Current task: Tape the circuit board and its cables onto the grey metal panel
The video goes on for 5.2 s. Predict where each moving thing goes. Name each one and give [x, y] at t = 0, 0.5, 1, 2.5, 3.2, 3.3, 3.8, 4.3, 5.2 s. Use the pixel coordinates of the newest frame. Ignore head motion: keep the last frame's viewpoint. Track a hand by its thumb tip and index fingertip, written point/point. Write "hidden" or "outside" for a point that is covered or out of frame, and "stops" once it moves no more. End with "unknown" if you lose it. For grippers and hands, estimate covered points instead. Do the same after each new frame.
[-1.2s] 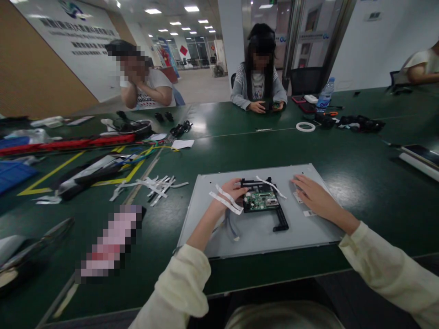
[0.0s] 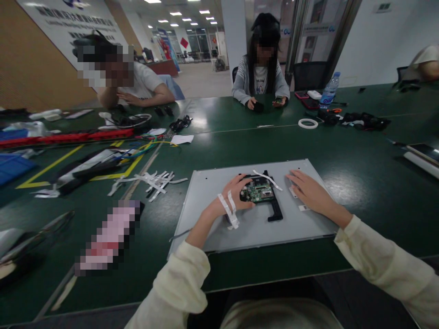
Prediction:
white tape strip: [232, 203] [235, 203] [247, 200] [254, 194] [250, 192] [247, 191] [248, 203] [273, 200] [279, 203]
white tape strip: [227, 210] [230, 211] [243, 209] [252, 202] [248, 200] [245, 199] [250, 214] [248, 252] [278, 271]
left hand: [253, 206]/[251, 180] [255, 206]/[252, 180] [262, 189]/[261, 175] [262, 181]/[264, 175] [260, 177]/[261, 165] [258, 171]/[259, 160] [259, 176]/[257, 163] [255, 203]/[258, 190] [279, 223]/[276, 207]
right hand: [293, 187]/[287, 177] [294, 187]/[287, 177] [285, 182]/[277, 174] [287, 200]/[275, 187] [295, 193]/[285, 188] [286, 198]/[278, 192] [264, 215]/[263, 216] [290, 196]/[291, 204] [287, 201]/[291, 201]

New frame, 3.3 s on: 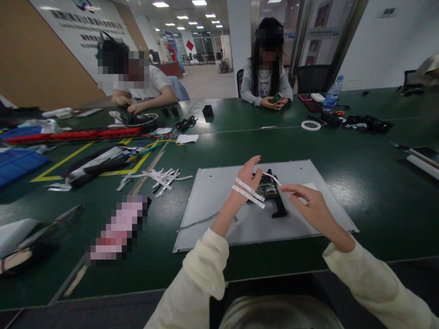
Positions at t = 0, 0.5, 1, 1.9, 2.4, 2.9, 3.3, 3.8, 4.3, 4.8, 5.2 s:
white tape strip: [250, 188] [251, 200] [275, 198] [281, 201] stops
white tape strip: [248, 196] [253, 209] [250, 244] [279, 265] [278, 266] [275, 264] [265, 265] [263, 231] [242, 190] [234, 188] [233, 186]
left hand: [261, 169]/[262, 158] [262, 173]/[260, 161] [258, 199]/[261, 187] [280, 219]/[278, 205] [279, 220]/[277, 204] [278, 220]/[278, 205] [272, 218]/[272, 205] [257, 224]/[262, 225] [234, 181]/[238, 185] [227, 176]/[229, 179] [230, 178]/[233, 182]
right hand: [288, 195]/[280, 190] [266, 210]/[265, 211] [292, 194]/[292, 201] [288, 199]/[293, 199] [299, 202]/[297, 199] [283, 269]/[278, 265] [283, 269]/[280, 277] [273, 243]/[273, 254] [252, 211]/[242, 204] [252, 194]/[241, 186] [245, 202]/[238, 200]

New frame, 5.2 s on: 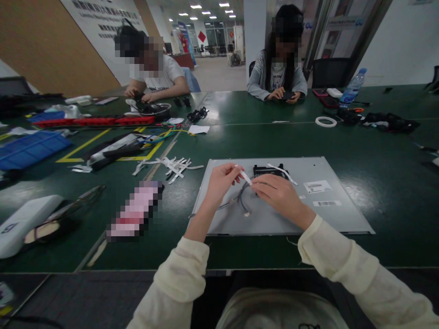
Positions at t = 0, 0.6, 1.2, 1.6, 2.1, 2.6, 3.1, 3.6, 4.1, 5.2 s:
grey metal panel: [276, 196] [276, 196] [276, 196] [276, 196] [276, 196] [276, 196] [276, 196] [279, 195] [280, 186] [363, 178]
green circuit board on black bracket with cables: [271, 177] [271, 177] [271, 177] [271, 177] [271, 177] [271, 177] [271, 177] [271, 177] [273, 176] [355, 163]
white tape strip: [295, 196] [295, 196] [295, 196] [295, 196] [295, 196] [295, 196] [295, 196] [295, 196] [291, 189] [368, 181]
white tape strip: [245, 175] [253, 168] [245, 180] [245, 180] [243, 183] [243, 179] [245, 189] [245, 187] [246, 175] hidden
left hand: [242, 167]/[245, 172] [245, 196]/[247, 178] [236, 199]/[244, 181] [231, 196]/[243, 186] [236, 198]/[245, 191] [240, 199]/[250, 181] [243, 195]/[248, 178] [242, 178]/[240, 165] [223, 165]/[223, 159] [231, 172]/[234, 174]
right hand: [258, 191]/[250, 189] [264, 181]/[258, 177] [254, 190]/[250, 187] [254, 186]/[251, 184] [249, 195]/[245, 194] [245, 201]/[245, 200] [247, 225]/[245, 210] [251, 244]/[237, 224] [245, 221]/[232, 201] [307, 157]/[312, 149]

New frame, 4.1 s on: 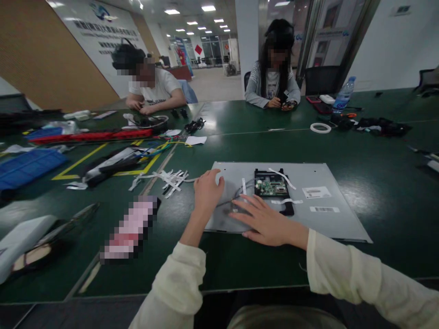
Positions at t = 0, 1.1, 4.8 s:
grey metal panel: [278, 199] [362, 186] [367, 180]
green circuit board on black bracket with cables: [272, 187] [352, 169] [327, 152]
white tape strip: [289, 201] [367, 187] [341, 194]
white tape strip: [244, 186] hidden [299, 148]
left hand: [221, 178]/[221, 171] [230, 185]/[233, 186] [234, 185]/[237, 186]
right hand: [245, 236]/[231, 216] [305, 165]/[309, 157] [339, 156]/[340, 153]

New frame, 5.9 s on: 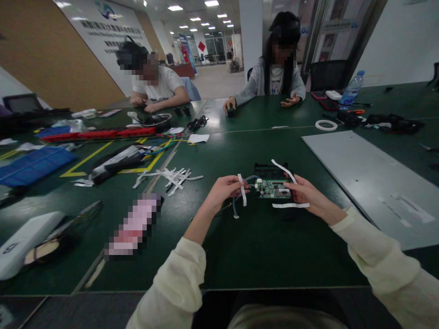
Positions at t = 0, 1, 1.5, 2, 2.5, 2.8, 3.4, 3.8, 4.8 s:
green circuit board on black bracket with cables: [273, 188] [268, 197] [269, 192] [271, 190] [272, 187] [273, 187] [274, 187] [273, 189] [265, 203]
white tape strip: [291, 206] [288, 213] [288, 210] [289, 208] [287, 205] [290, 205] [291, 205] [291, 206] [287, 219]
white tape strip: [242, 189] [238, 204] [240, 199] [241, 195] [246, 189] [241, 191] [242, 184] [242, 185] [235, 211]
left hand: [246, 184]/[246, 183] [246, 183]/[247, 179] [246, 185]/[247, 183] [245, 179]/[250, 178] [247, 180]/[254, 178] [245, 182]/[248, 176] [243, 183]/[246, 169] [245, 186]/[246, 171] [250, 191]/[251, 185]
right hand: [285, 186]/[283, 177] [281, 193]/[276, 182] [282, 190]/[281, 180] [283, 188]/[281, 179] [284, 186]/[282, 177] [284, 186]/[282, 178] [286, 186]/[283, 178] [285, 187]/[282, 178] [279, 199]/[271, 189]

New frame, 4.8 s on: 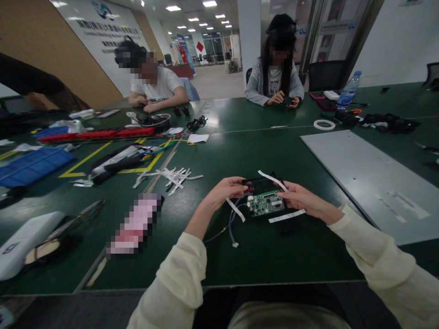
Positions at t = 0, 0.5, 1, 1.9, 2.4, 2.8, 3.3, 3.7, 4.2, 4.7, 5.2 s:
grey metal panel: [373, 178] [373, 179] [367, 179] [298, 191] [277, 200] stops
green circuit board on black bracket with cables: [265, 201] [265, 201] [262, 201] [255, 188] [256, 185] [271, 189] [278, 184] stops
white tape strip: [287, 216] [286, 216] [283, 214] [279, 200] [280, 196] [292, 202] [296, 198] stops
white tape strip: [235, 209] [234, 209] [233, 210] [224, 202] [228, 200] [242, 196] [251, 190] stops
left hand: [250, 189]/[251, 183] [249, 189]/[249, 183] [246, 187]/[246, 183] [236, 178]/[236, 172] [239, 177]/[239, 174] [256, 175]/[257, 172] [263, 171]/[263, 170] [239, 183]/[238, 178] [216, 228]/[217, 226] [215, 223]/[216, 221] [294, 182]/[291, 171]
right hand: [278, 197]/[271, 187] [331, 165]/[344, 157] [322, 170]/[331, 164] [286, 222]/[276, 197] [296, 195]/[285, 193] [309, 177]/[300, 175] [310, 176]/[301, 170] [307, 181]/[299, 172] [307, 183]/[299, 176] stops

